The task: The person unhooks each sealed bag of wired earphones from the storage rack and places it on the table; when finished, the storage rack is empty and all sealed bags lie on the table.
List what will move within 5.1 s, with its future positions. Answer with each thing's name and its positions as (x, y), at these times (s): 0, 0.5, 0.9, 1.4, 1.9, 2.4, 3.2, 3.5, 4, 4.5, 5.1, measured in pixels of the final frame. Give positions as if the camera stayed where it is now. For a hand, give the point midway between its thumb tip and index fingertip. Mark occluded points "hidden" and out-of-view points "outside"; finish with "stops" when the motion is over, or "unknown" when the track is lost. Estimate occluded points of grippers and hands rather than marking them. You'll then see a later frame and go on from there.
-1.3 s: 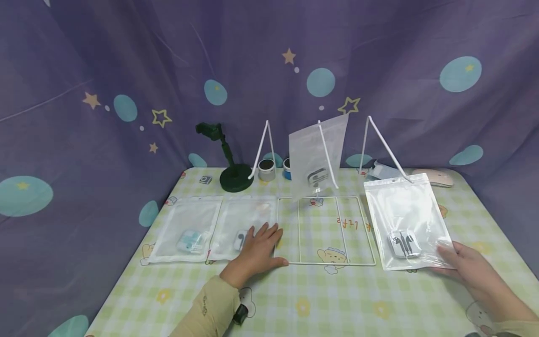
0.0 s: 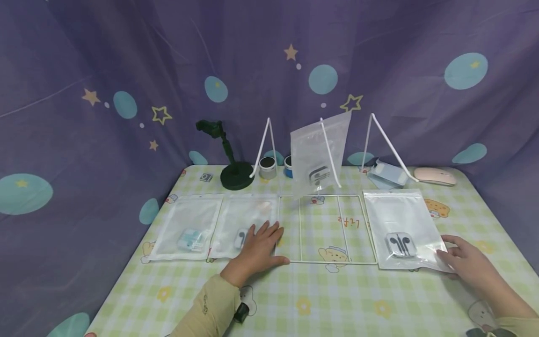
sealed bag of wired earphones: (319, 154) (319, 154) (319, 154) (319, 154) (319, 154) (319, 154) (318, 159) (320, 159) (319, 166) (323, 176) (330, 193)
right hand: (433, 242) (437, 231) (408, 211) (362, 191) (342, 180) (335, 174) (326, 187) (325, 188) (330, 196) (336, 204) (346, 216)

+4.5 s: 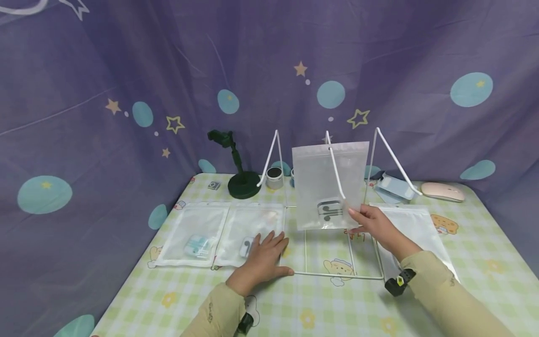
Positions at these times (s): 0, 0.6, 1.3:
sealed bag of wired earphones: (329, 186) (336, 203) hidden
right hand: (342, 215) (352, 227) unknown

